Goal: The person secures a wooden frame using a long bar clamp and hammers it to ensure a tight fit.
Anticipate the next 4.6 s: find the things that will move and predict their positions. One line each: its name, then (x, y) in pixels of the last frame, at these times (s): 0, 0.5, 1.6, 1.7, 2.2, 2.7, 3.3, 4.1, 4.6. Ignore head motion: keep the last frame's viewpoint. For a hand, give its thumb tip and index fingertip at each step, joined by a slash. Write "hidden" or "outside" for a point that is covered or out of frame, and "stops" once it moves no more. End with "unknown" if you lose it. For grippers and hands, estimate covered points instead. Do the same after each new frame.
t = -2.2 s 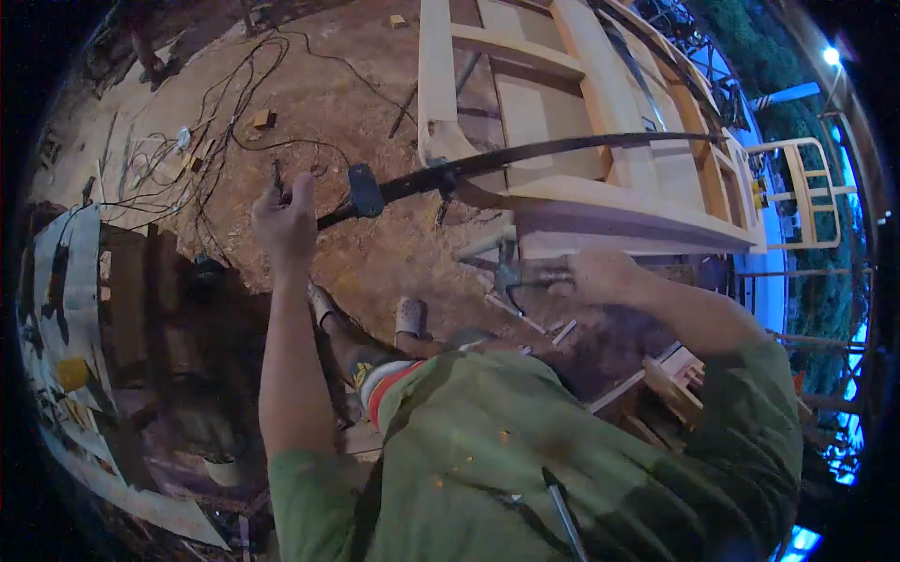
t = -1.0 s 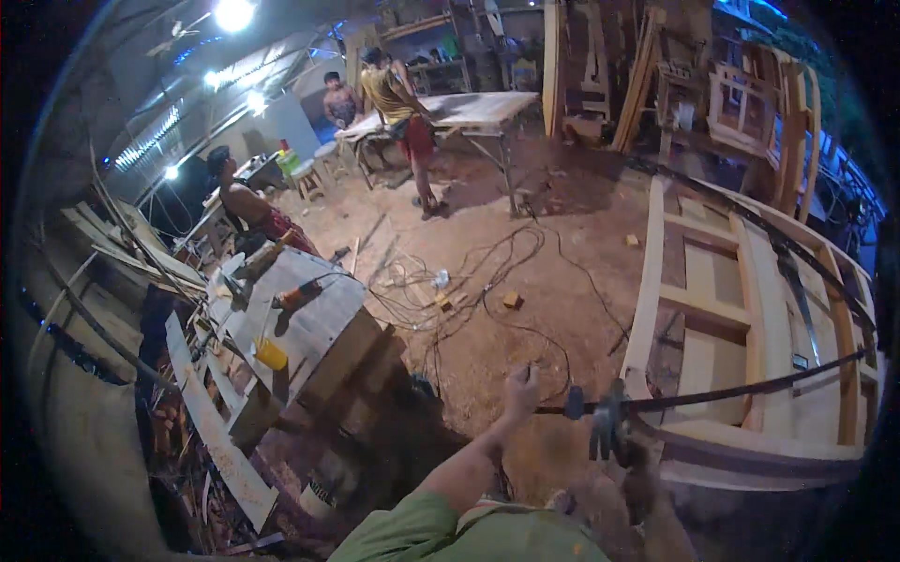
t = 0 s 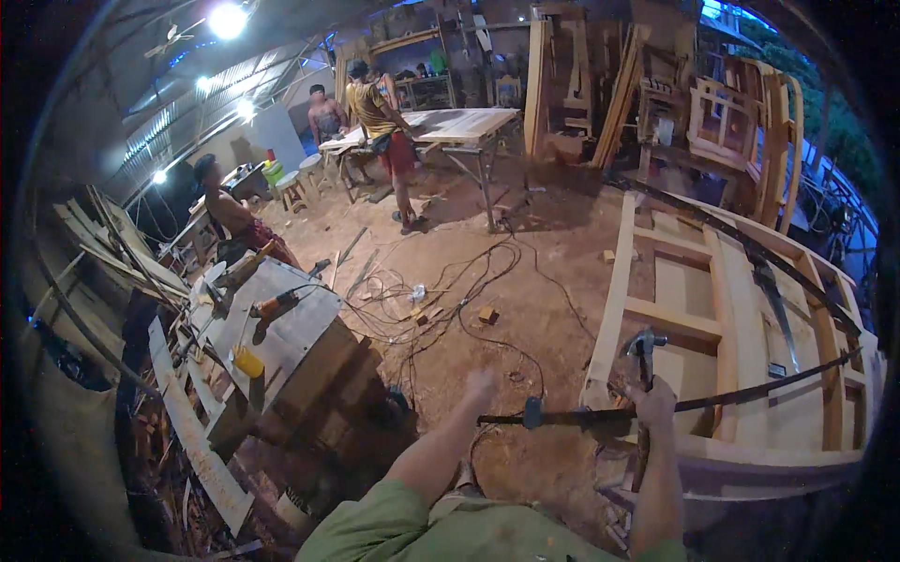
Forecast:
left hand: (501, 369)/(504, 380) (498, 365)/(499, 373) (499, 357)/(500, 366) (496, 357)/(499, 367) (501, 360)/(500, 375) (502, 359)/(506, 376) (491, 360)/(495, 374) (481, 354)/(483, 364) (493, 357)/(499, 369)

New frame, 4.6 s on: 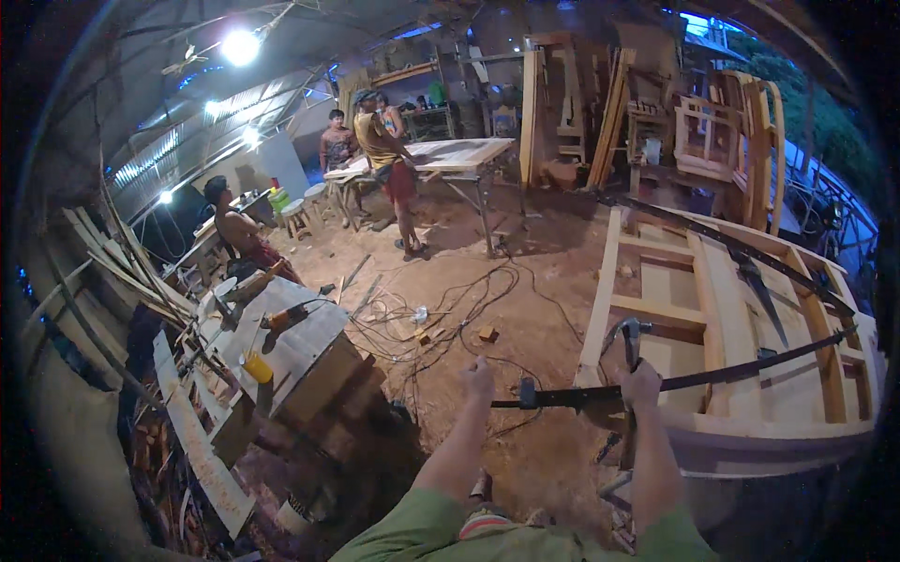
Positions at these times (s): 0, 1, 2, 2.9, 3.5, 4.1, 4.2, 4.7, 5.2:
left hand: (477, 357)/(483, 369) (503, 363)/(500, 375) (500, 372)/(502, 379) (480, 357)/(484, 371) (486, 354)/(489, 368) (476, 358)/(482, 367) (487, 354)/(494, 363) (479, 359)/(485, 370) (487, 363)/(493, 379)

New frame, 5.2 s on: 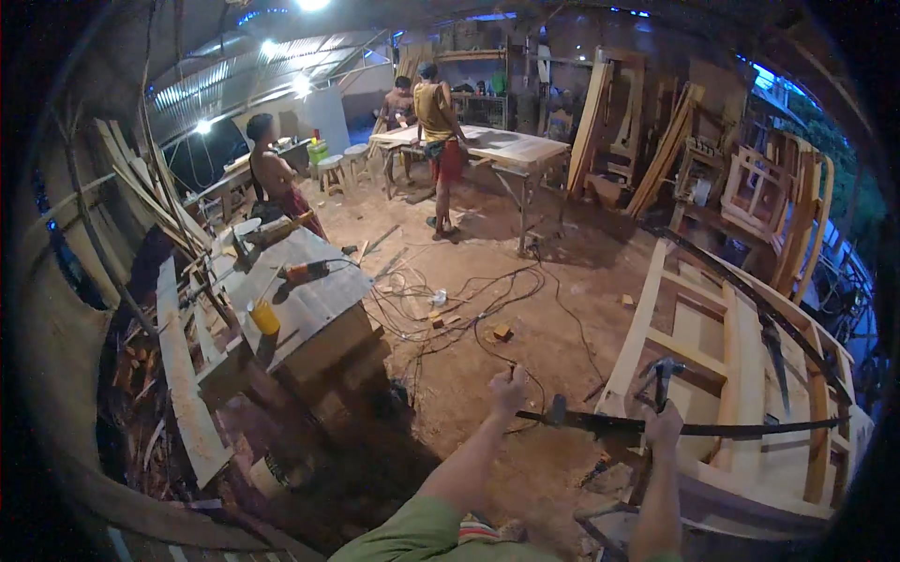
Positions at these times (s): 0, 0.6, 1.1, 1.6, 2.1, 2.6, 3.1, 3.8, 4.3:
claw hammer: (660, 406) (660, 406) (663, 407) (666, 414) (665, 417) (593, 508) (618, 514) (551, 519) outside
left hand: (520, 367)/(521, 384) (521, 368)/(523, 384) (528, 368)/(524, 386) (532, 392)/(528, 396) (523, 382)/(515, 398) (523, 387)/(513, 399) (520, 389)/(514, 400) (514, 388)/(511, 397) (510, 383)/(504, 392)
right hand: (648, 409)/(660, 407) (647, 409)/(659, 409) (650, 410)/(662, 412) (651, 413)/(663, 412) (653, 410)/(668, 413) (587, 517)/(601, 509) (604, 525)/(614, 516) (551, 534)/(559, 523) outside

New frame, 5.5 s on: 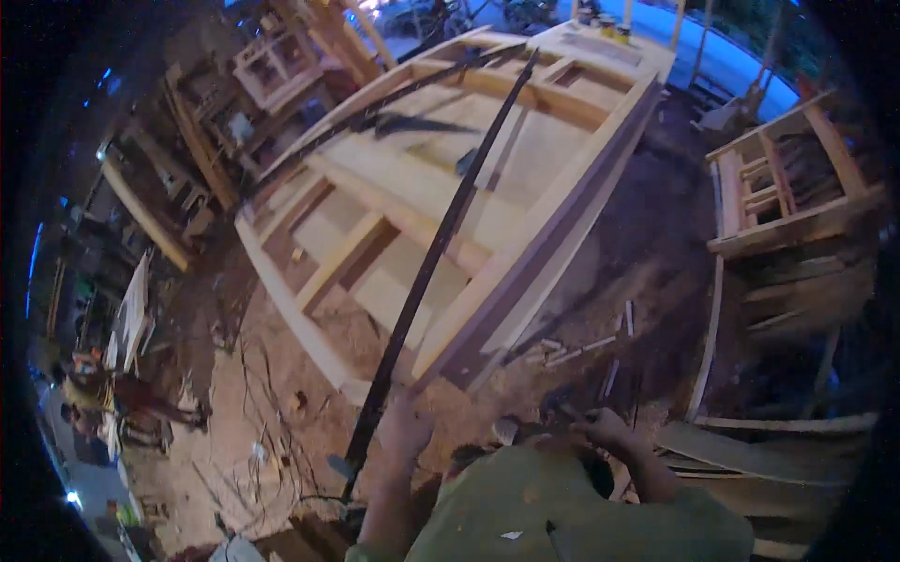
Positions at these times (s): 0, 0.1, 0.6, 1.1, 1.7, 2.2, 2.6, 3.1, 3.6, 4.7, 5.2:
claw hammer: (584, 420) (580, 418) (560, 384) (464, 261) (454, 262) (448, 263) (454, 256) (454, 255) (450, 249) (452, 254) (446, 247)
left hand: (421, 411)/(403, 377) (423, 408)/(404, 375) (429, 396)/(402, 372) (432, 390)/(404, 370) (447, 419)/(422, 410) (451, 401)/(435, 392) (452, 389)/(433, 383) (464, 363)/(435, 373) (456, 365)/(436, 369) (467, 351)/(458, 361) (454, 357)/(451, 367)
right hand: (578, 425)/(582, 425) (577, 425)/(579, 424) (539, 403)/(543, 378) (463, 271)/(463, 264) (468, 276)/(463, 260) (464, 271)/(460, 255) (470, 267)/(451, 247) (469, 264)/(460, 250) (470, 261)/(458, 245) (470, 265)/(460, 256) (467, 259)/(460, 247)

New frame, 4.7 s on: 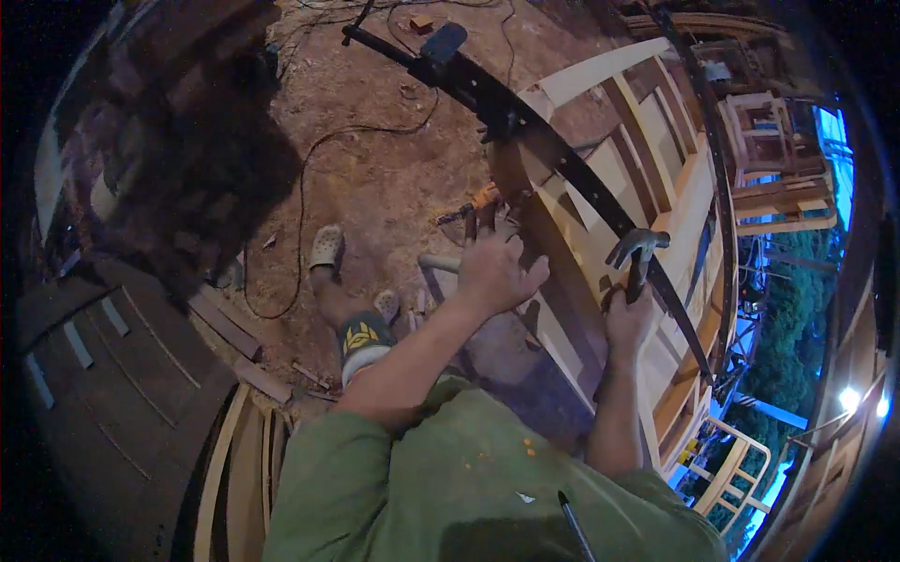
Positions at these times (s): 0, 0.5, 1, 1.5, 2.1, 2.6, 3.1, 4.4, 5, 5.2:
claw hammer: (637, 274) (639, 268) (635, 270) (632, 277) (616, 270) (619, 271) (619, 272) (599, 303) stops
left hand: (541, 266)/(521, 247) (550, 253)/(513, 234) (561, 259)/(521, 235) (570, 293)/(554, 264) (508, 254)/(502, 218) (455, 213)/(480, 201) (509, 211)/(520, 196) (573, 107)/(570, 109) (564, 101)/(562, 101) (536, 85)/(532, 92)
right hand: (621, 290)/(630, 281) (623, 286)/(632, 281) (620, 286)/(633, 281) (618, 293)/(629, 285) (607, 288)/(623, 286) (609, 289)/(635, 279) (610, 291)/(628, 284) (591, 304)/(613, 299) (591, 302)/(619, 295) (592, 301)/(620, 293)

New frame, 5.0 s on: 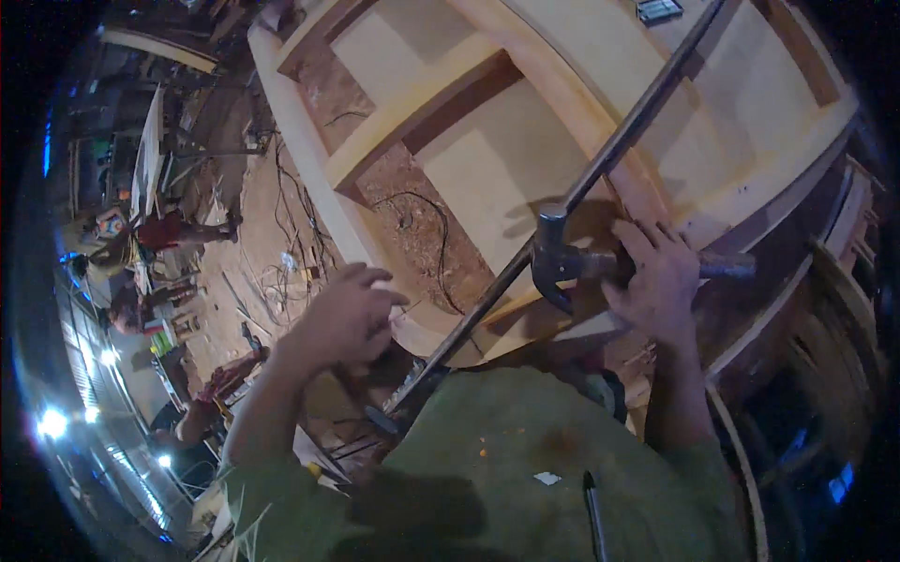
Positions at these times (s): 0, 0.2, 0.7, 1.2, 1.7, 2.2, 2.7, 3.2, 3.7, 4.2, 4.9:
claw hammer: (619, 264) (616, 266) (615, 267) (644, 281) (689, 313) (660, 252) (703, 204) (746, 175) (724, 183) (725, 190) (719, 195)
left hand: (389, 323)/(389, 312) (385, 348)/(391, 336) (405, 344)/(402, 332) (426, 337)/(403, 323) (423, 344)/(411, 334) (375, 325)/(372, 322) (374, 408)/(382, 412) (430, 289)/(455, 275) (421, 312)/(441, 291) (428, 300)/(446, 296) (419, 291)/(439, 285)
right hand: (618, 277)/(624, 228) (617, 278)/(622, 228) (616, 279)/(623, 228) (636, 281)/(656, 245) (682, 293)/(704, 264) (664, 277)/(671, 256) (688, 221)/(701, 179) (726, 204)/(728, 184) (699, 200)/(710, 174) (701, 208)/(713, 182) (700, 211)/(711, 182)

